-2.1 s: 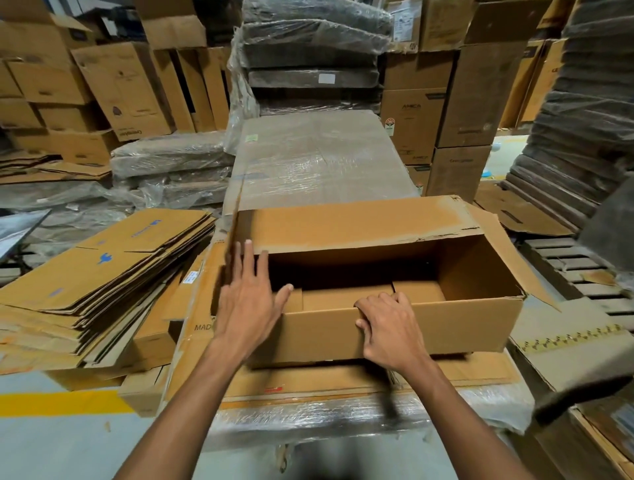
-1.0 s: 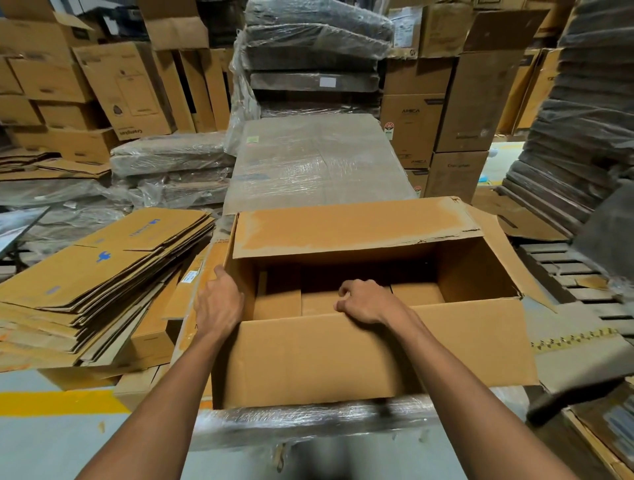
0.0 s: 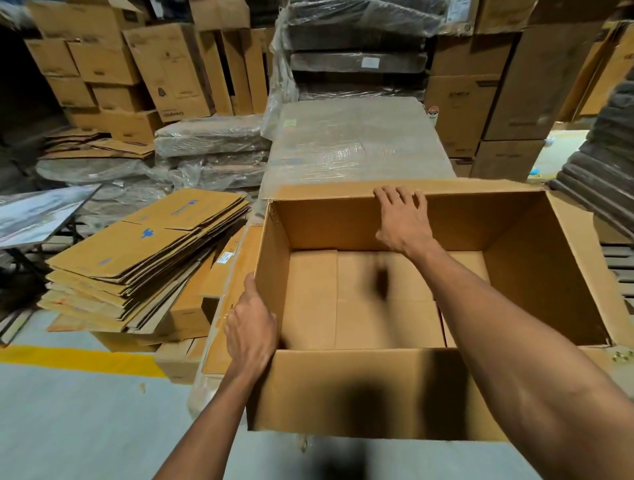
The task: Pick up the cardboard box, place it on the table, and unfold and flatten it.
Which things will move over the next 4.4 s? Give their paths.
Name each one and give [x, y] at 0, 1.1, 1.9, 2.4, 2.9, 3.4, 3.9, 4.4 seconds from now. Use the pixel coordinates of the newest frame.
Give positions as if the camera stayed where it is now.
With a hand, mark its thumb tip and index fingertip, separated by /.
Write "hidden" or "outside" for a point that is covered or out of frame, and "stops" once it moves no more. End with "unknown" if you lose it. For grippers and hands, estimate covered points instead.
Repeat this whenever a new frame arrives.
Crompton ceiling fan cardboard box: [406, 302] [402, 289] hidden hidden [388, 262] [379, 258] [374, 254] [377, 251]
left hand: [264, 305]/[249, 274] [268, 274]/[262, 262] unknown
right hand: [381, 228]/[378, 187] [443, 290]/[438, 296] unknown

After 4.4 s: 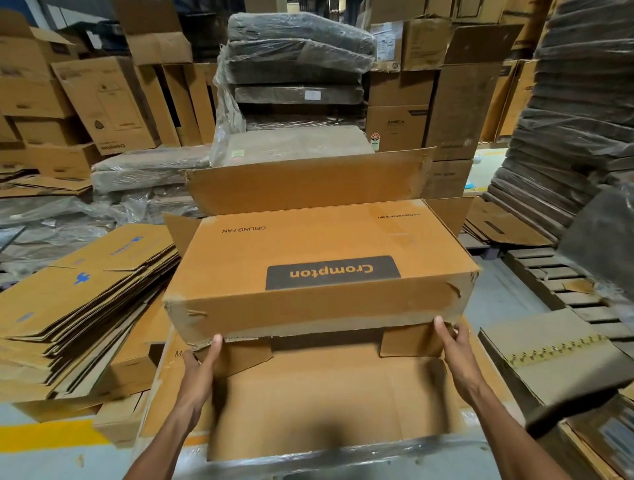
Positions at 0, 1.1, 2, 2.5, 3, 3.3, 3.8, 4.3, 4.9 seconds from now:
Crompton ceiling fan cardboard box: [319, 282] [316, 328] [324, 329] [320, 320] [321, 332] [322, 309] [320, 305] [321, 307] [333, 304]
left hand: [217, 329]/[189, 341] [233, 313]/[170, 289] [258, 346]/[184, 299] [255, 360]/[181, 312] [256, 354]/[179, 310] [259, 333]/[184, 291] [263, 324]/[197, 278] [260, 325]/[195, 281] [208, 273]/[200, 259]
right hand: [439, 312]/[443, 317] [429, 302]/[457, 275] [312, 296]/[328, 255] [326, 229]/[321, 178] [324, 251]/[320, 221] [337, 258]/[332, 235] [405, 273]/[421, 269] [433, 303]/[442, 273] [327, 367]/[329, 335]

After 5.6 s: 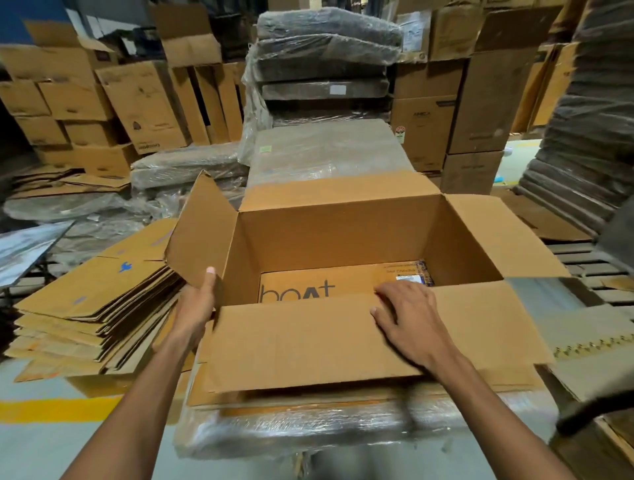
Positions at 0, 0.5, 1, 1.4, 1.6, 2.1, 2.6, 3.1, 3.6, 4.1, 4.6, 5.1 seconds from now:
Crompton ceiling fan cardboard box: [357, 282] [378, 277] [365, 256] [368, 272] [372, 283] [386, 285] [378, 225] [379, 241] [368, 304] [362, 298] [336, 304] [335, 305]
left hand: [210, 266]/[207, 272] [249, 259]/[259, 274] [259, 211]/[259, 227] [319, 202]/[313, 229] [333, 214]/[321, 237] [367, 287]/[344, 237] [348, 254]/[346, 243] [289, 221]/[285, 214] [254, 296]/[265, 300] [322, 367]/[324, 370] [244, 354]/[244, 352] [248, 358]/[253, 362]
right hand: [374, 309]/[376, 293] [393, 339]/[382, 362] [438, 206]/[433, 206] [394, 123]/[410, 105] [376, 131]/[382, 142] [426, 135]/[428, 143] [445, 189]/[444, 190] [457, 289]/[435, 297] [397, 339]/[407, 350] [375, 329]/[391, 334] [419, 350]/[418, 347] [423, 366]/[421, 367]

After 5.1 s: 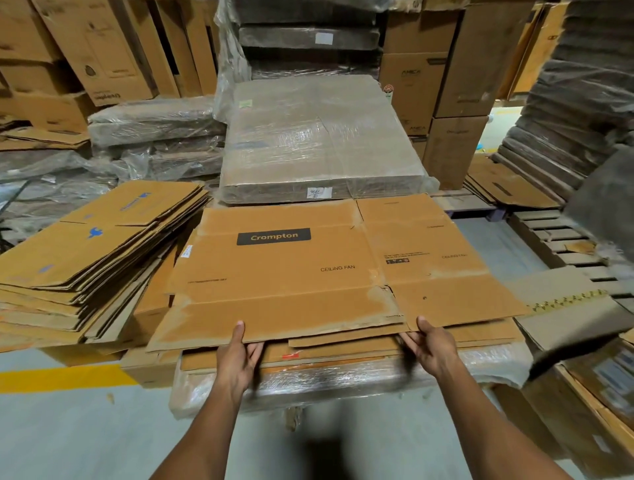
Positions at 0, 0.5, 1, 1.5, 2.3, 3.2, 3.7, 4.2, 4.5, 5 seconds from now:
Crompton ceiling fan cardboard box: [332, 269] [330, 277] [305, 281] stops
narrow cardboard box with Flipkart tape and labels: [606, 376] [606, 376] [606, 376] [606, 376] outside outside [378, 193] [348, 249] [352, 250] [353, 245]
left hand: [244, 324]/[248, 327] [273, 353]/[285, 367] [378, 316]/[382, 321] [586, 336]/[594, 344] outside/[633, 340] outside/[606, 189] [351, 203]/[307, 209] [335, 299]/[296, 301] [343, 306]/[300, 276] [396, 319]/[381, 263]
right hand: [418, 325]/[415, 326] [407, 352]/[398, 350] [471, 336]/[462, 325] outside outside outside [439, 191]/[449, 184] [433, 286]/[438, 277] [422, 335]/[421, 333] [394, 338]/[362, 345]

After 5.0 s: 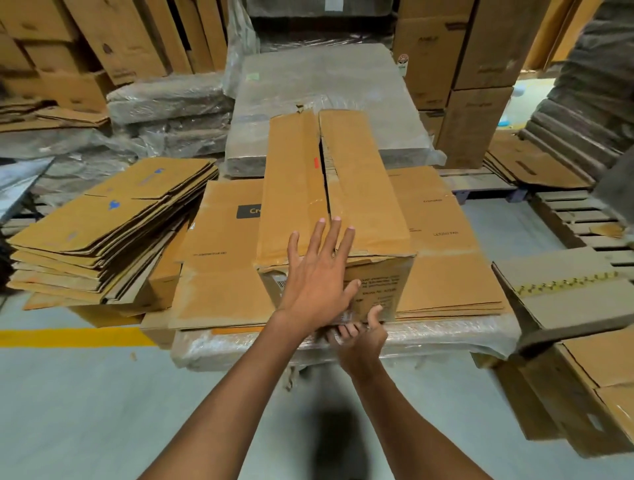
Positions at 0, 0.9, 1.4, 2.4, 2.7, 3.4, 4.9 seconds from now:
narrow cardboard box with Flipkart tape and labels: [332, 208] [347, 158] [336, 137] [344, 194] [344, 191] [344, 195] [341, 195]
left hand: [362, 275]/[349, 221] [355, 137]/[329, 78] [323, 201]/[296, 192] [316, 281]/[322, 282] [327, 212]/[325, 198] [340, 205]/[337, 192] [357, 229]/[326, 207]
right hand: [369, 298]/[343, 306] [359, 185]/[388, 201] [316, 96]/[339, 30] [327, 264]/[328, 233] [335, 232]/[339, 218] [336, 210]/[342, 197] [368, 169]/[375, 170]

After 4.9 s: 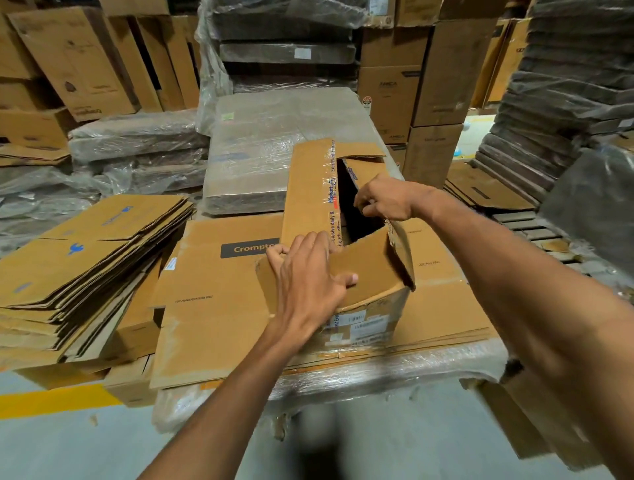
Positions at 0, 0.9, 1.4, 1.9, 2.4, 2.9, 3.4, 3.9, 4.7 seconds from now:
narrow cardboard box with Flipkart tape and labels: [339, 238] [345, 242] [342, 234] [342, 244] [344, 244] [347, 244] [328, 242] [347, 252] [344, 243]
left hand: [364, 273]/[334, 255] [355, 308]/[335, 266] [354, 300]/[325, 253] [339, 291]/[324, 244] [355, 253]/[307, 231] [323, 209]/[313, 224] [265, 242]/[242, 228] [284, 284]/[284, 272] [297, 269]/[292, 227]
right hand: [363, 212]/[368, 212] [335, 237]/[352, 236] [344, 289]/[347, 242] [334, 288]/[347, 255] [332, 302]/[345, 259] [336, 303]/[348, 257] [333, 300]/[347, 256] [327, 270]/[334, 247] [366, 275]/[343, 254]

